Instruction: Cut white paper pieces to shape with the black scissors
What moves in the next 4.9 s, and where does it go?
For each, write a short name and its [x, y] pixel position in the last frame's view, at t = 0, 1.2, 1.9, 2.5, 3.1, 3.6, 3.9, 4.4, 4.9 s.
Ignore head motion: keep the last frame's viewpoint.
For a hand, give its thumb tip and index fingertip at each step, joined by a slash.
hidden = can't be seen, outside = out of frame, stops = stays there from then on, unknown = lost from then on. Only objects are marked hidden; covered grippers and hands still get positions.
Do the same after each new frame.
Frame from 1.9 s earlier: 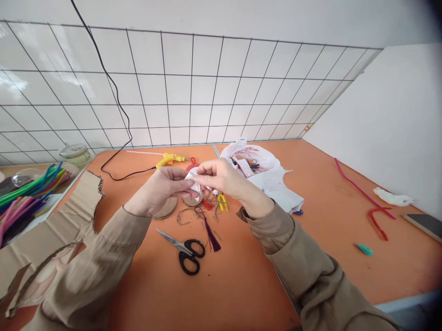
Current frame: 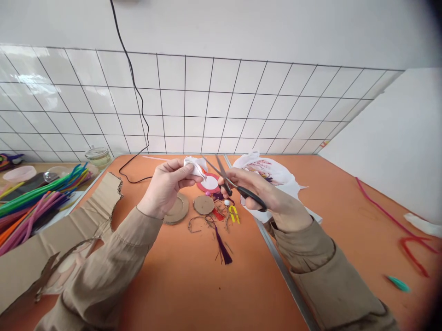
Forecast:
folded white paper piece: [195, 167] [204, 179] [204, 181] stops
black-handled scissors: [231, 183] [221, 190] stops
left hand: [198, 164]/[196, 170] [210, 173]/[209, 179] [209, 174]/[209, 184] [209, 174]/[210, 184] [211, 175]/[209, 184] [210, 175]/[208, 183] [210, 175]/[208, 184] [210, 175]/[208, 185] [211, 175]/[210, 187]
right hand: [231, 203]/[225, 191] [216, 203]/[210, 191] [218, 200]/[215, 195] [218, 201]/[218, 197] [222, 202]/[222, 198] [218, 205]/[229, 198] [218, 206]/[230, 199] [223, 201]/[220, 199] [222, 203]/[227, 200]

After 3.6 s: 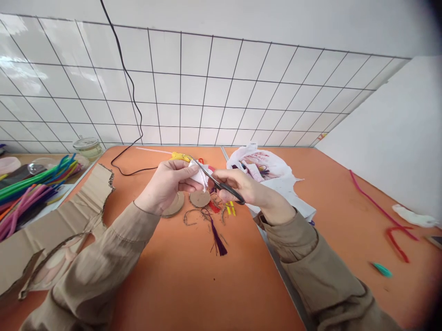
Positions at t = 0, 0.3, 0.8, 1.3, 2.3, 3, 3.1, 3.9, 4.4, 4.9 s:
right hand: [214, 198]/[225, 191] [213, 200]/[226, 191] [218, 194]/[215, 192] [218, 196]/[223, 193] [218, 195]/[219, 193] [220, 196]/[218, 193] [219, 196]/[217, 193] [218, 197]/[218, 193] [221, 196]/[213, 195] [217, 198]/[217, 193]

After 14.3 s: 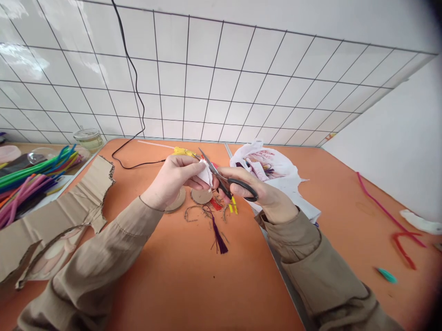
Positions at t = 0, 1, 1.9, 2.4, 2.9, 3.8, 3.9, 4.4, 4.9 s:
folded white paper piece: [205, 174] [203, 174] [204, 174] [203, 174] [204, 175] [207, 181] [209, 183] [210, 212] [208, 235]
black-handled scissors: [224, 179] [223, 181] [223, 181] [223, 180] [223, 181] [236, 192] [238, 194] [230, 223] [226, 239]
left hand: [208, 164]/[211, 178] [207, 163]/[209, 177] [209, 165]/[209, 178] [208, 164]/[209, 178] [209, 165]/[209, 180] [211, 168]/[212, 184] [213, 171]/[214, 187] [213, 200]/[212, 213] [212, 220]/[208, 242]

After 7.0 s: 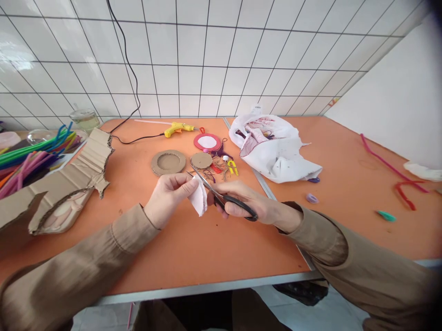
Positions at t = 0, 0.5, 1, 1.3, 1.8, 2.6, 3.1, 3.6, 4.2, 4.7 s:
right hand: [225, 209]/[213, 209] [223, 209]/[222, 209] [220, 207]/[222, 210] [224, 211]/[218, 212] [226, 210]/[220, 212] [227, 213]/[217, 212] [225, 209]/[221, 211] [227, 215]/[218, 213] [225, 212]/[223, 211] [228, 215]/[219, 213]

